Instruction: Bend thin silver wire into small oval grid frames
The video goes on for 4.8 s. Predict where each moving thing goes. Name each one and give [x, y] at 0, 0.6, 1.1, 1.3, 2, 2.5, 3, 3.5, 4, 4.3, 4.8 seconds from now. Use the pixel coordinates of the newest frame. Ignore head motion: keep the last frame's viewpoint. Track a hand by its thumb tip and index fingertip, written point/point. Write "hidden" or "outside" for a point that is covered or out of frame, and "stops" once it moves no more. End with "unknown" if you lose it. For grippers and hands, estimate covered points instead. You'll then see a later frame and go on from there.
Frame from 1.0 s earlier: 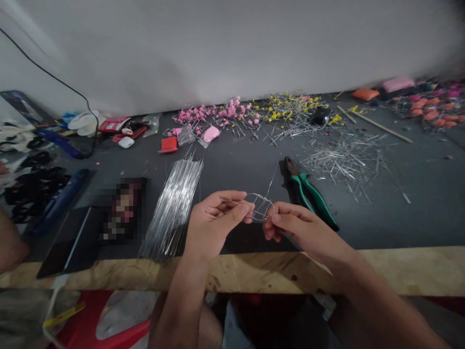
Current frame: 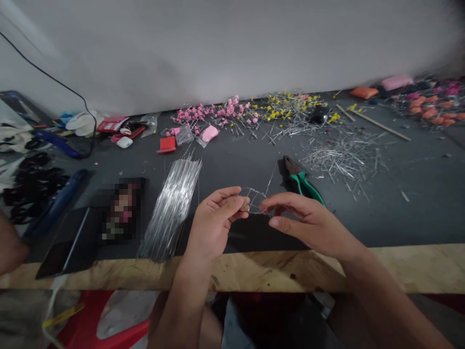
silver wire oval grid frame: [254, 200] [256, 206] [257, 205] [257, 206] [258, 201] [260, 194] [264, 192] [264, 192] [265, 190] [267, 192] [268, 194]
left hand: [245, 198]/[240, 190] [249, 204]/[245, 196] [248, 205]/[243, 195] [247, 205]/[243, 195] [250, 203]/[247, 193] [250, 196]/[245, 191] [257, 194]/[253, 189] [256, 193]/[251, 190] [250, 191]/[252, 191] [247, 193]/[249, 191] [250, 198]/[249, 192]
right hand: [270, 221]/[262, 208] [265, 218]/[267, 224] [263, 220]/[263, 216] [264, 221]/[263, 220] [260, 207]/[264, 216] [269, 199]/[265, 206] [273, 194]/[268, 196] [274, 192]/[268, 194] [274, 195]/[269, 196] [276, 195]/[271, 198] [277, 196]/[274, 198]

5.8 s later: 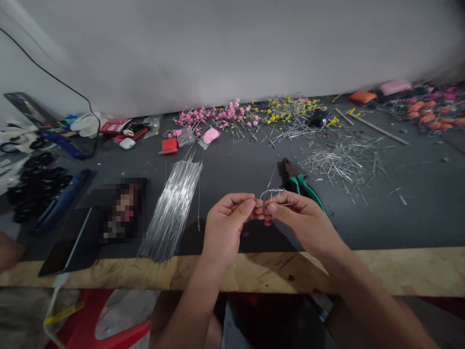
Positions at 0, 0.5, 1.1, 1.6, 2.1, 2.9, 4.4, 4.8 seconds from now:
silver wire oval grid frame: [274, 198] [274, 202] [272, 194] [271, 193] [249, 200] [253, 206] [247, 205] [247, 201]
green and black pliers: [301, 186] [301, 186] [301, 186] [301, 186] [303, 192] [303, 209] [273, 221] [305, 197]
left hand: [255, 201]/[255, 198] [256, 205]/[258, 207] [261, 204]/[260, 195] [265, 200]/[268, 199] [241, 189]/[243, 190] [247, 194]/[252, 196] [241, 196]/[246, 200] [242, 198]/[247, 197]
right hand: [267, 206]/[266, 209] [270, 212]/[271, 216] [267, 202]/[267, 208] [266, 203]/[265, 204] [304, 199]/[307, 192] [310, 233]/[296, 210] [274, 249]/[274, 240] [301, 214]/[298, 210]

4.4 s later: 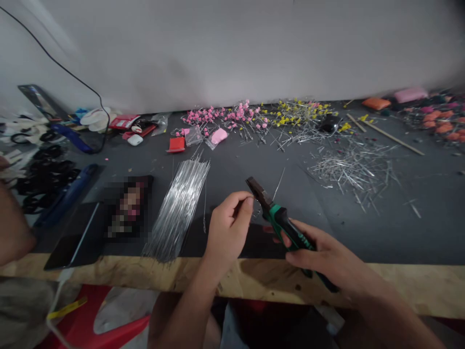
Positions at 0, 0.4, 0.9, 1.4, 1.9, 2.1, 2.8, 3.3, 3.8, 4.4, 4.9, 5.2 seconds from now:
silver wire oval grid frame: [256, 208] [258, 205] [285, 237] [299, 249] [291, 244] [295, 247] [281, 207] [274, 216] [258, 232] [258, 220] [250, 212] [254, 208]
green and black pliers: [285, 227] [317, 204] [307, 202] stops
left hand: [251, 200]/[256, 203] [252, 202]/[257, 200] [284, 228]/[291, 233] [302, 239]/[308, 248] [292, 238]/[300, 246] [291, 238]/[298, 244] [275, 211]/[270, 207] [259, 208]/[262, 192] [238, 223]/[245, 214] [246, 223]/[247, 204] [241, 210]/[238, 195] [245, 210]/[238, 192]
right hand: [284, 256]/[284, 247] [311, 221]/[308, 216] [306, 233]/[297, 228] [311, 236]/[310, 244] [305, 237]/[310, 243] [320, 216]/[321, 221] [274, 226]/[272, 219] [271, 229]/[273, 231] [255, 244]/[258, 243] [251, 235]/[250, 233] [262, 219]/[254, 219] [260, 220]/[258, 221]

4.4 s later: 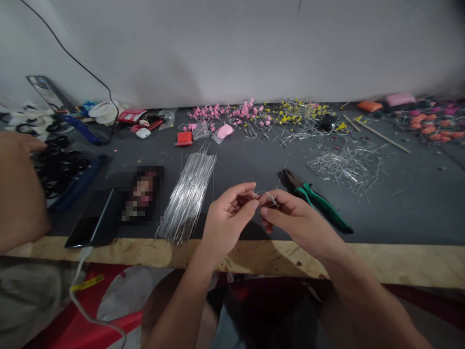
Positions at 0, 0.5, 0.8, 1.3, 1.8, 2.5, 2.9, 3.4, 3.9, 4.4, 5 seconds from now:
silver wire oval grid frame: [267, 199] [259, 193] [263, 189] [263, 192] [264, 199] [267, 189] [269, 189] [272, 193] [273, 191] [276, 191] [278, 190]
left hand: [256, 202]/[256, 186] [252, 190]/[248, 179] [255, 190]/[248, 176] [268, 207]/[259, 176] [267, 207]/[269, 186] [266, 202]/[259, 177] [266, 199]/[262, 179] [266, 202]/[265, 186] [266, 201]/[266, 185] [266, 202]/[267, 189] [264, 200]/[265, 189]
right hand: [261, 211]/[259, 209] [270, 198]/[263, 199] [269, 200]/[265, 201] [275, 192]/[271, 202] [273, 196]/[271, 208] [279, 189]/[274, 196] [282, 187]/[277, 194] [272, 198]/[270, 200] [269, 204]/[268, 202] [271, 201]/[272, 204] [274, 199]/[275, 204]

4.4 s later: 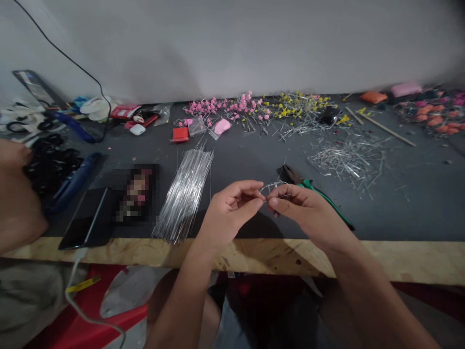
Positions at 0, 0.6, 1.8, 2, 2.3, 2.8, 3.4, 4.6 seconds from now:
silver wire oval grid frame: [274, 189] [276, 188] [273, 188] [272, 187] [270, 189] [263, 193] [260, 195] [272, 186]
left hand: [264, 201]/[265, 187] [262, 199]/[262, 187] [264, 195]/[266, 193] [262, 196]/[265, 192] [261, 192]/[260, 187] [251, 198]/[256, 197] [249, 203]/[254, 203] [267, 197]/[269, 194]
right hand: [269, 200]/[270, 203] [272, 198]/[273, 202] [267, 195]/[268, 199] [265, 195]/[267, 199] [263, 196]/[264, 200] [258, 202]/[256, 205] [254, 206]/[253, 211] [267, 195]/[269, 200]

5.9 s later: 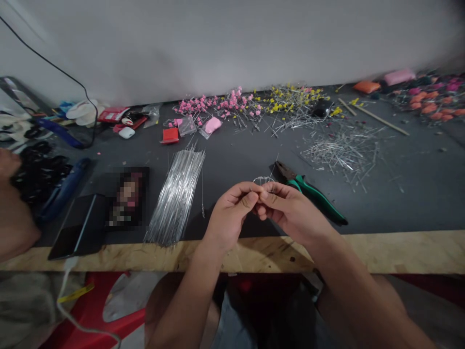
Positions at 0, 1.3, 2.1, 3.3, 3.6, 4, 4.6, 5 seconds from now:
left hand: [260, 193]/[262, 192] [251, 187]/[254, 194] [254, 186]/[245, 181] [249, 185]/[250, 189] [246, 182]/[248, 186] [243, 180]/[250, 191] [250, 185]/[242, 178] [250, 185]/[241, 177]
right hand: [259, 192]/[261, 198] [263, 188]/[261, 201] [263, 188]/[254, 191] [265, 188]/[262, 200] [264, 186]/[262, 199] [262, 189]/[258, 200] [266, 185]/[262, 195] [264, 188]/[261, 200]

